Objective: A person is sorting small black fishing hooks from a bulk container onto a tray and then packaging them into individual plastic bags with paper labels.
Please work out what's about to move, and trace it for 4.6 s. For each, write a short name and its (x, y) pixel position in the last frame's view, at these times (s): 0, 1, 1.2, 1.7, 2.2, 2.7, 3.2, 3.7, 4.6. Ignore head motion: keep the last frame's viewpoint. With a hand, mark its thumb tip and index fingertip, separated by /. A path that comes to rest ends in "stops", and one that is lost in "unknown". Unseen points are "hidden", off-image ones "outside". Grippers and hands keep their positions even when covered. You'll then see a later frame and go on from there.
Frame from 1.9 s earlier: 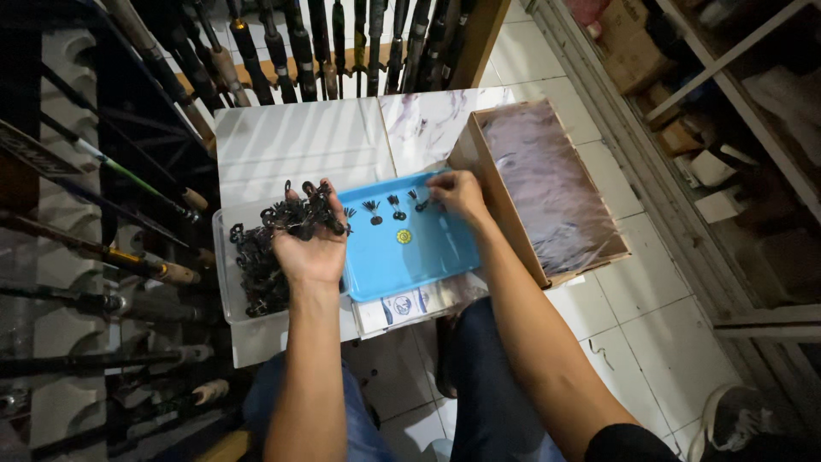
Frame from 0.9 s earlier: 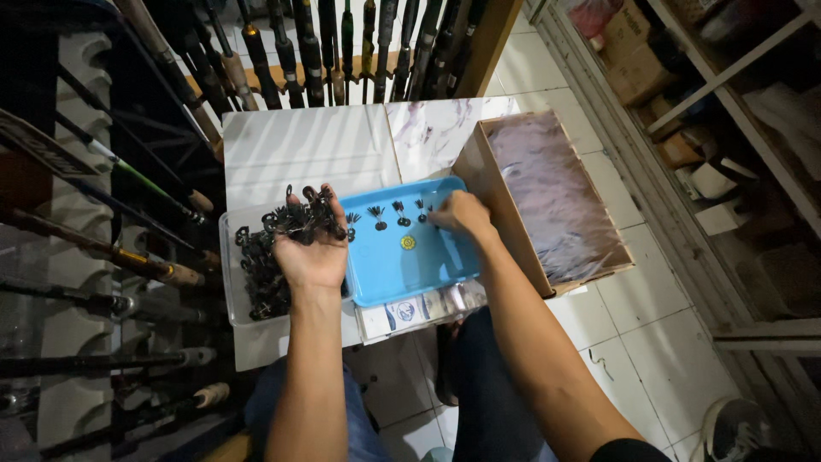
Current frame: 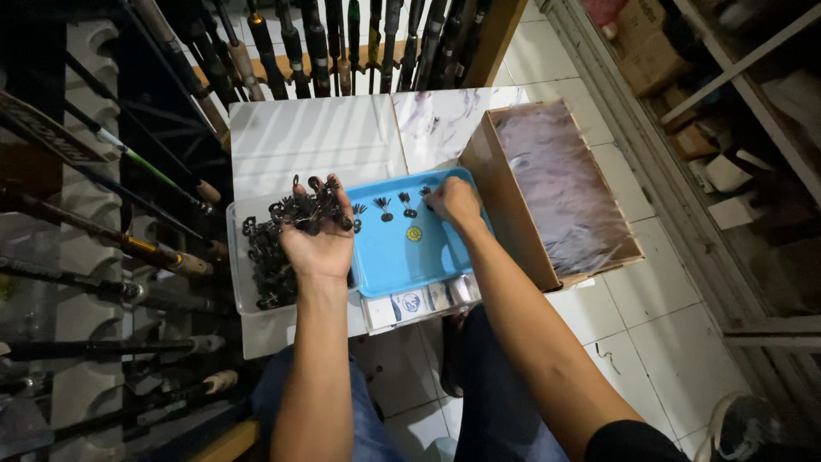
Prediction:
bunch of black fishing hooks: (314, 209) (317, 211) (317, 211) (316, 208) (302, 210) (297, 211) (296, 214) (294, 214) (303, 208)
small black ringed hook: hidden (355, 216) (347, 218) (356, 207) (438, 215) (452, 216) (454, 221) (449, 193) (443, 199)
right hand: (426, 196)/(433, 201) (368, 221)/(357, 206) (358, 218)/(357, 215) (364, 199)/(366, 196) (438, 211)/(440, 211) (451, 216)/(452, 213) (460, 234)/(472, 226) (455, 201)/(464, 203) (354, 235)/(356, 219)

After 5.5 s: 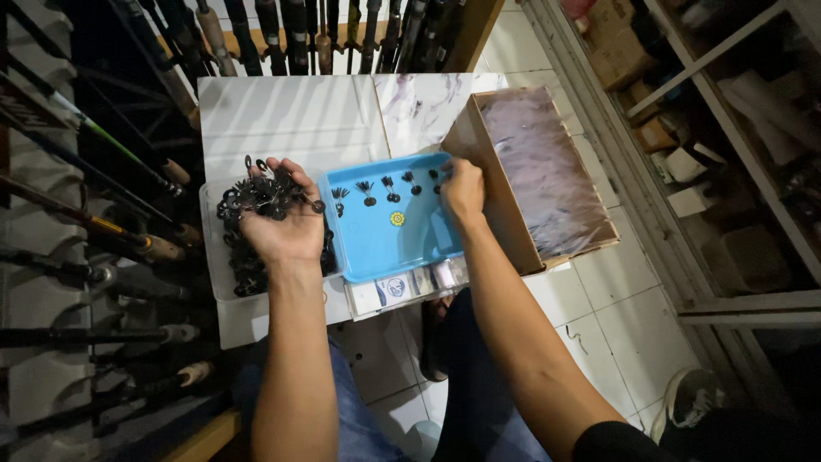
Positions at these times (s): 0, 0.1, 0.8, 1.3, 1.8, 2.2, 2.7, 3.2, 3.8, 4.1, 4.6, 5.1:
bunch of black fishing hooks: (269, 195) (269, 196) (286, 191) (288, 190) (270, 190) (269, 191) (285, 190) (363, 199) (362, 195) (359, 197) (300, 186) (266, 187)
small black ringed hook: hidden hidden (324, 200) (329, 207) (370, 227) (346, 237) stops
small black ringed hook: hidden hidden hidden hidden hidden hidden hidden hidden hidden hidden (343, 210) (354, 235)
left hand: (251, 182)/(254, 170) (249, 182)/(255, 170) (267, 178)/(272, 168) (270, 182)/(278, 168) (247, 184)/(253, 169) (248, 184)/(256, 169) (268, 181)/(275, 167) (347, 188)/(363, 185) (349, 177)/(364, 172) (346, 181)/(356, 174) (285, 178)/(292, 163) (245, 181)/(255, 166)
right hand: (452, 178)/(443, 170) (449, 176)/(441, 172) (326, 205)/(334, 193) (331, 212)/(330, 199) (374, 231)/(366, 225) (353, 244)/(351, 231) (355, 186)/(347, 179) (372, 175)/(366, 168) (393, 171)/(374, 167) (395, 179)/(372, 149) (355, 229)/(348, 215) (356, 239)/(352, 233)

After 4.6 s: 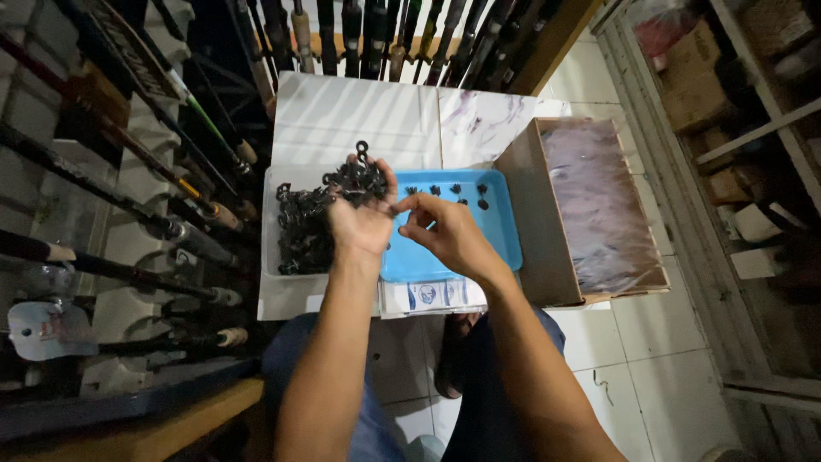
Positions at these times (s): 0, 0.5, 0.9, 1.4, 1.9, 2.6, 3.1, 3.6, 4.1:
bunch of black fishing hooks: (358, 181) (328, 177) (328, 180) (382, 190) (411, 201) (402, 194) (393, 189) (377, 183) (338, 172)
small black ringed hook: (395, 209) (398, 236) (389, 235) hidden hidden hidden hidden hidden hidden
small black ringed hook: hidden hidden hidden hidden hidden hidden (433, 191) (434, 182) (426, 237)
left hand: (346, 172)/(355, 159) (311, 169)/(322, 156) (312, 169)/(322, 157) (368, 174)/(382, 166) (395, 182)/(411, 178) (389, 180)/(401, 170) (381, 175)/(392, 166) (363, 168)/(372, 157) (323, 162)/(331, 149)
right hand: (403, 228)/(400, 215) (399, 240)/(397, 234) (394, 243)/(393, 232) (440, 167)/(432, 151) (445, 191)/(435, 183) (451, 169)/(445, 164) (437, 185)/(434, 185) (438, 180)/(432, 181) (432, 235)/(436, 233)

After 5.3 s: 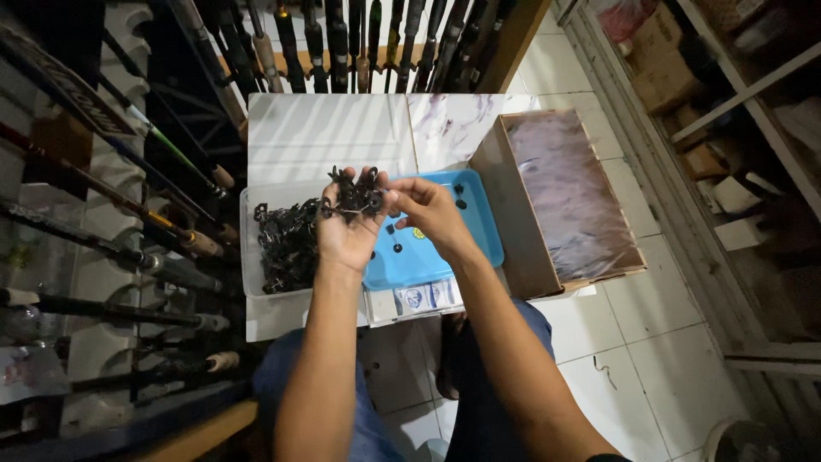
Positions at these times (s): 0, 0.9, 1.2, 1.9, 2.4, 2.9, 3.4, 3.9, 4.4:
bunch of black fishing hooks: (355, 195) (376, 203) (377, 204) (342, 195) (339, 194) (340, 196) (347, 198) (361, 202) (341, 197)
small black ringed hook: hidden (403, 188) (411, 178) (398, 216) (406, 226) (397, 239) hidden hidden hidden
small black ringed hook: hidden hidden hidden hidden hidden hidden hidden (399, 219) (439, 219)
left hand: (338, 182)/(350, 172) (361, 188)/(371, 179) (366, 192)/(375, 183) (327, 183)/(336, 174) (327, 182)/(334, 173) (327, 185)/(335, 173) (331, 189)/(341, 178) (348, 190)/(359, 180) (325, 188)/(333, 177)
right hand: (389, 193)/(387, 183) (403, 184)/(404, 169) (417, 177)/(417, 165) (407, 221)/(400, 215) (407, 230)/(403, 223) (397, 238)/(399, 233) (408, 209)/(412, 203) (399, 218)/(397, 204) (439, 220)/(437, 218)

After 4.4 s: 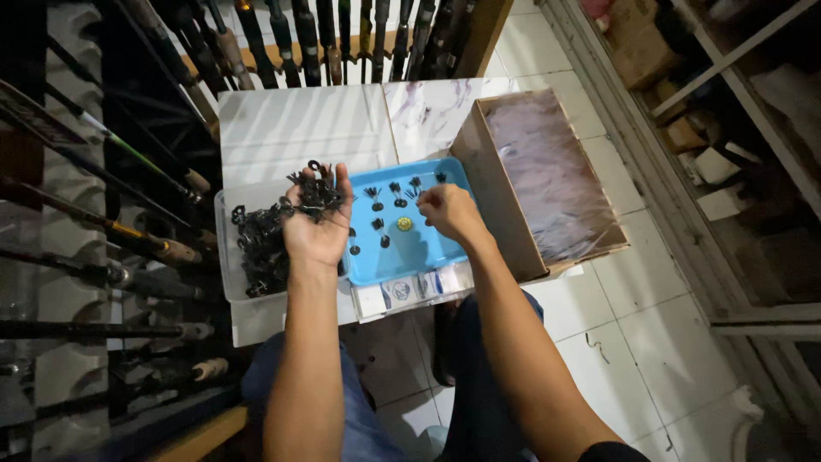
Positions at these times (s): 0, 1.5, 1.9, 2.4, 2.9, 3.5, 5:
bunch of black fishing hooks: (318, 193) (388, 214) (372, 205) (333, 196) (335, 197) (375, 211) (337, 198)
small black ringed hook: (421, 208) hidden (412, 230) (412, 230) hidden hidden hidden
small black ringed hook: hidden (399, 193) (405, 190) (417, 212) (414, 222) hidden hidden
left hand: (301, 185)/(309, 172) (375, 199)/(389, 194) (358, 191)/(372, 184) (316, 181)/(328, 171) (319, 182)/(331, 171) (362, 192)/(375, 185) (323, 183)/(333, 174)
right hand: (421, 210)/(419, 207) (400, 183)/(401, 181) (410, 195)/(407, 183) (422, 221)/(422, 218) (413, 229)/(413, 225) (399, 198)/(393, 182) (435, 200)/(433, 192)

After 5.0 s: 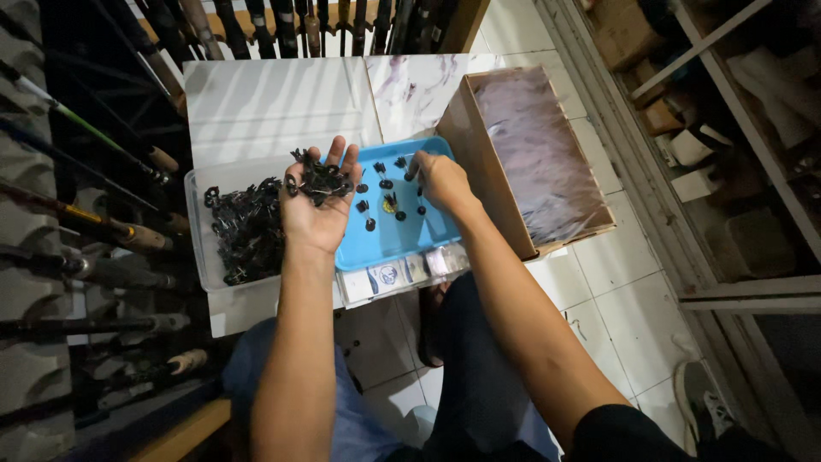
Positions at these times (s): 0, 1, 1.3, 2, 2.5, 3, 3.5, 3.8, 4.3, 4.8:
bunch of black fishing hooks: (319, 178) (354, 191) (354, 190) (340, 187) (337, 185) (336, 185) (345, 185) (371, 198) (369, 193) (351, 192)
small black ringed hook: hidden hidden (382, 175) (430, 194) (422, 198) hidden hidden hidden hidden hidden
small black ringed hook: hidden hidden hidden hidden hidden hidden hidden hidden (398, 171) (439, 193)
left hand: (303, 162)/(315, 153) (338, 174)/(351, 165) (337, 172)/(349, 162) (320, 168)/(332, 157) (318, 168)/(331, 155) (317, 166)/(329, 153) (333, 169)/(342, 162) (355, 177)/(371, 172) (352, 178)/(365, 169) (331, 170)/(343, 160)
right hand: (421, 181)/(418, 172) (375, 182)/(366, 173) (389, 175)/(384, 171) (428, 196)/(427, 199) (420, 200)/(420, 199) (415, 194)/(418, 188) (358, 188)/(355, 180) (366, 192)/(360, 183) (397, 167)/(390, 164) (446, 192)/(440, 189)

